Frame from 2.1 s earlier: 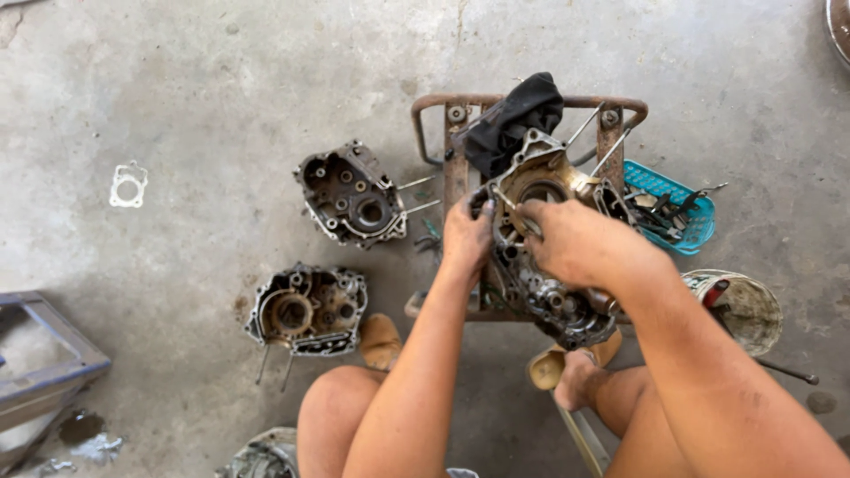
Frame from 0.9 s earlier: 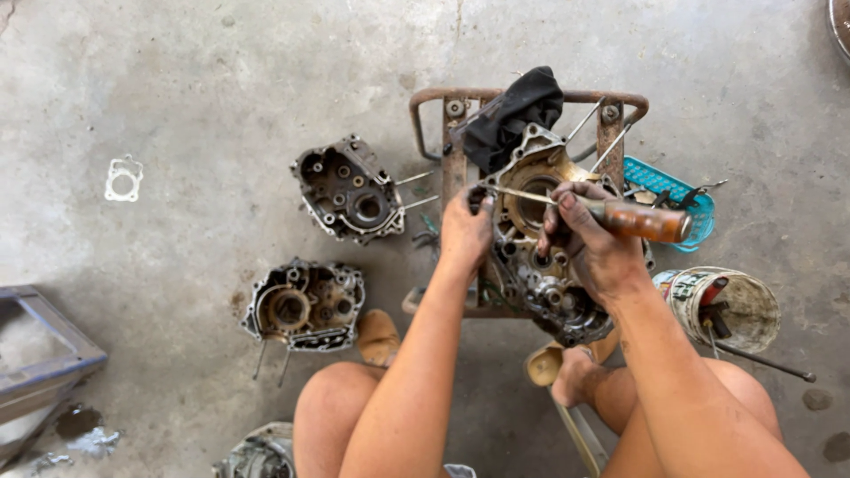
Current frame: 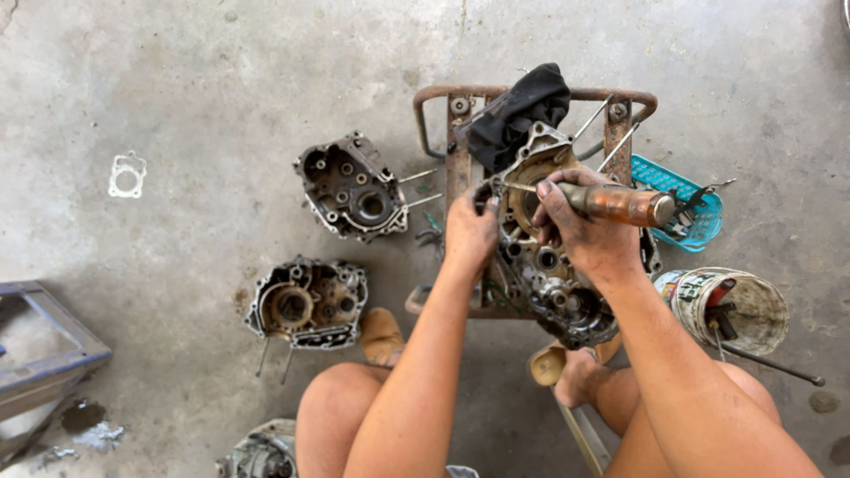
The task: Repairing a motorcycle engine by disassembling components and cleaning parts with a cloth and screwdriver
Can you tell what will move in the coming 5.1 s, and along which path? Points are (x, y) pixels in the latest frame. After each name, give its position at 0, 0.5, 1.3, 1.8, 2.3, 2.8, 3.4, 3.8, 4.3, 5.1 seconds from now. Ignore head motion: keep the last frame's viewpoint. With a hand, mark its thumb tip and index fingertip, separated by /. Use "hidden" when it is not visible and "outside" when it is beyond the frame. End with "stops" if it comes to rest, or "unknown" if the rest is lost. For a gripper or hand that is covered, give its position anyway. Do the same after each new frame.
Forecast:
orange-handled screwdriver: (595, 199) (579, 164) (575, 77) (588, 91) (592, 93) (599, 109) (598, 107) (597, 91) (605, 114) (496, 192)
left hand: (497, 200)/(495, 190) (497, 198)/(494, 190) (495, 200)/(495, 187) (493, 201)/(492, 187) (494, 200)/(494, 188) (494, 200)/(495, 189) (493, 201)/(494, 189) (494, 204)/(480, 166) (506, 232)/(495, 222) (493, 220)/(489, 221)
right hand: (543, 187)/(545, 190) (520, 167)/(517, 176) (514, 148)/(502, 170) (517, 159)/(511, 170) (523, 160)/(513, 170) (526, 162)/(512, 170) (526, 162)/(513, 171) (541, 163)/(528, 174) (564, 195)/(559, 213) (489, 277)/(492, 275)

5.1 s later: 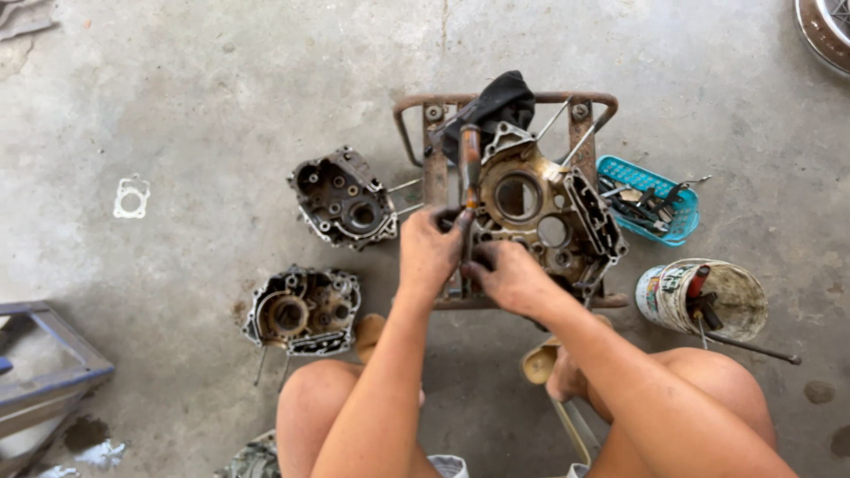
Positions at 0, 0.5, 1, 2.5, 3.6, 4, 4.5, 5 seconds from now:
orange-handled screwdriver: (470, 193) (450, 207) (433, 195) hidden (444, 210) stops
black cloth: (493, 110) (493, 110) (493, 110) (521, 141) (555, 243) (488, 247) (476, 236) (491, 222)
large crankcase half with studs: (545, 223) (545, 223) (545, 223) (545, 223) (545, 223) (545, 223) (542, 251) (549, 250)
left hand: (467, 217)/(465, 220) (440, 238)/(434, 241) (440, 214)/(437, 216) (489, 94)/(494, 116) (470, 241)/(521, 229) (467, 246)/(474, 230) (466, 234)/(482, 222) (476, 249)/(485, 218)
right hand: (467, 272)/(471, 271) (457, 295)/(460, 291) (440, 280)/(449, 281) (557, 98)/(548, 113) (553, 226)/(547, 201) (493, 258)/(481, 236) (486, 249)/(476, 224) (494, 224)/(492, 205)

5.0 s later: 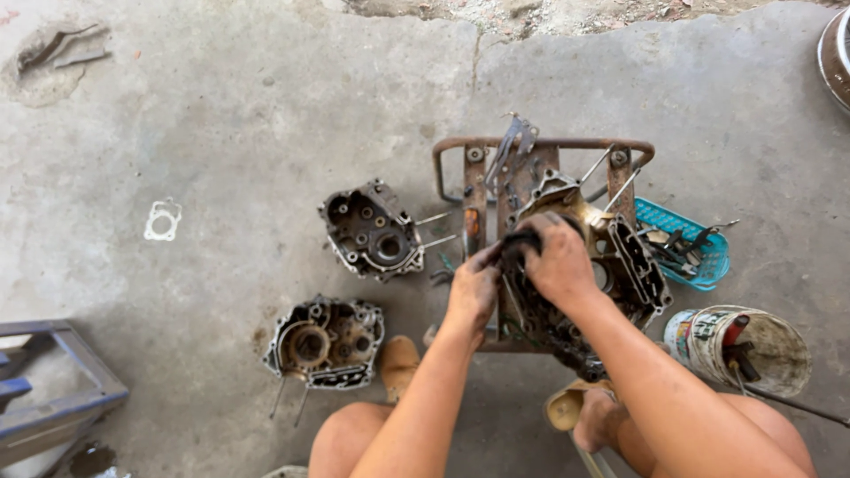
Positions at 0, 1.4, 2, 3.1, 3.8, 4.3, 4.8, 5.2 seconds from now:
black cloth: (519, 247) (537, 303) (551, 314) (551, 314) (551, 314) (542, 312) (546, 315) (535, 313)
left hand: (504, 272)/(511, 243) (502, 273)/(508, 250) (505, 272)/(509, 249) (506, 270)/(509, 248) (504, 268)/(511, 247) (496, 272)/(513, 248) (498, 278)/(502, 270) (497, 268)/(498, 270)
right hand: (523, 249)/(520, 231) (523, 269)/(524, 267) (521, 275)/(524, 275) (518, 270)/(521, 270) (510, 270)/(519, 268) (512, 266)/(520, 267) (527, 277)/(522, 274) (520, 278)/(515, 273)

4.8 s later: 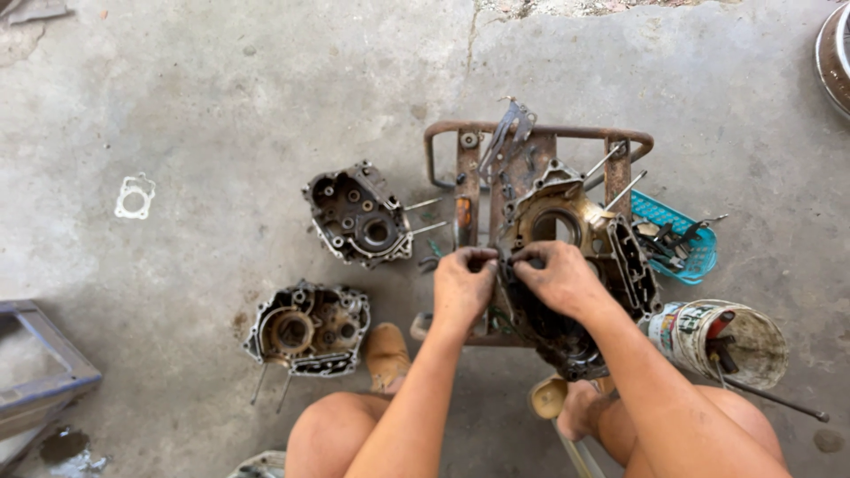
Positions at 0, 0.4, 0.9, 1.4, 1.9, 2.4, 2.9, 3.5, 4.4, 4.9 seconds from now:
black cloth: (538, 305) (527, 303) (523, 288) (517, 287) (522, 288) (521, 286) (519, 287) (518, 287) (520, 284) (525, 284)
left hand: (491, 266)/(495, 258) (490, 256)/(491, 258) (490, 257)/(485, 265) (480, 253)/(485, 256) (491, 252)/(485, 254) (500, 260)/(480, 253) (483, 247)/(480, 249) (488, 255)/(488, 257) (490, 243)/(490, 243) (481, 261)/(479, 260)
right hand: (521, 267)/(516, 263) (514, 266)/(509, 261) (509, 264)/(506, 260) (511, 260)/(505, 253) (510, 261)/(503, 255) (509, 259)/(504, 252) (508, 259)/(503, 251) (508, 260)/(502, 250) (504, 262)/(500, 250) (509, 269)/(503, 253)

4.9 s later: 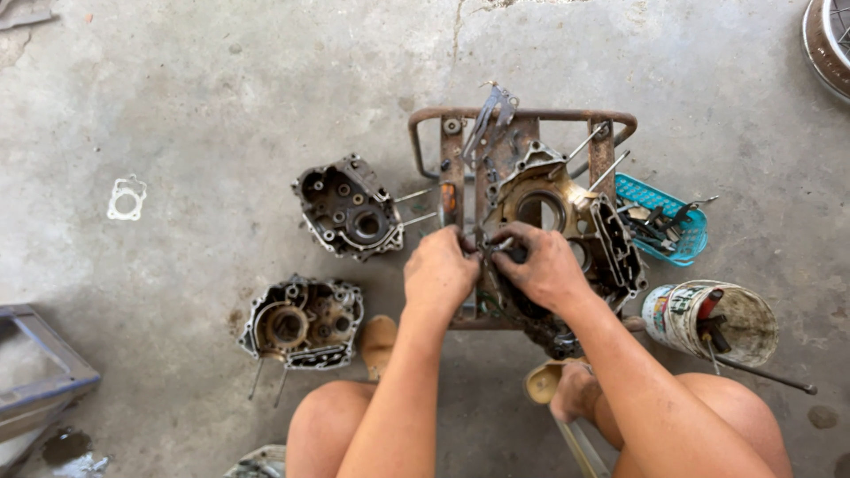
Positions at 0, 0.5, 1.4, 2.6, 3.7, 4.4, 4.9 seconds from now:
black cloth: (515, 276) (510, 271) (496, 251) (499, 236) (521, 311) stops
left hand: (471, 255)/(470, 254) (473, 256)/(473, 250) (499, 277)/(497, 267) (499, 288)/(494, 280) (484, 272)/(489, 266) (481, 272)/(485, 266) (479, 270)/(482, 264)
right hand: (499, 262)/(493, 246) (496, 267)/(492, 253) (487, 246)/(501, 238) (488, 236)/(501, 228) (500, 270)/(503, 264) stops

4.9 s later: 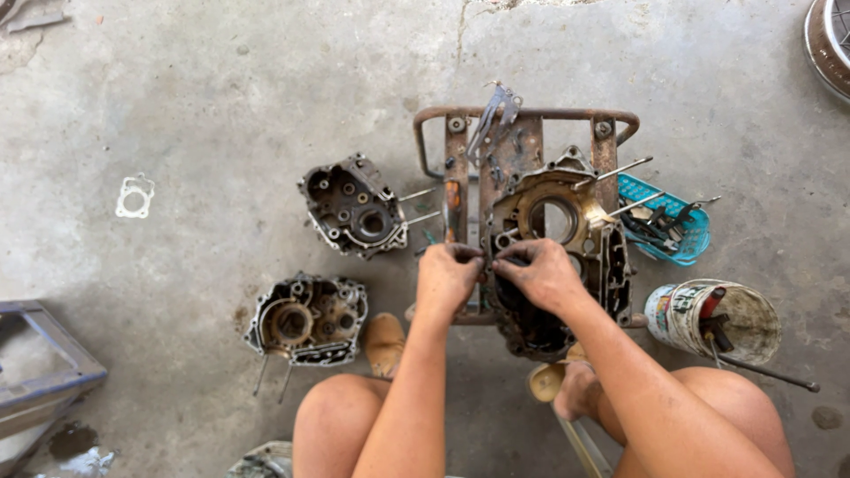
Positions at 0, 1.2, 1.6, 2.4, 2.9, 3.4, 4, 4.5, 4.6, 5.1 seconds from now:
black cloth: (525, 308) (525, 308) (507, 273) (525, 258) (538, 194) (519, 221) (550, 209) (547, 203) (515, 203) (530, 210)
large crankcase half with studs: (558, 254) (560, 251) (558, 255) (560, 253) (564, 270) (571, 274) stops
left hand: (480, 264)/(483, 258) (479, 260)/(486, 252) (474, 259)/(486, 254) (483, 249)/(477, 248) (503, 245)/(490, 247) (500, 254)/(495, 263) (498, 259)/(495, 267) (519, 273)/(489, 236) (514, 273)/(490, 241) (521, 273)/(496, 246)
right hand: (497, 268)/(499, 262) (492, 258)/(501, 260) (492, 260)/(499, 260) (519, 232)/(518, 232) (520, 196)/(529, 184) (524, 228)/(521, 208) (549, 213)/(544, 194) (539, 202)/(534, 194) (513, 220)/(509, 214) (523, 219)/(526, 208)

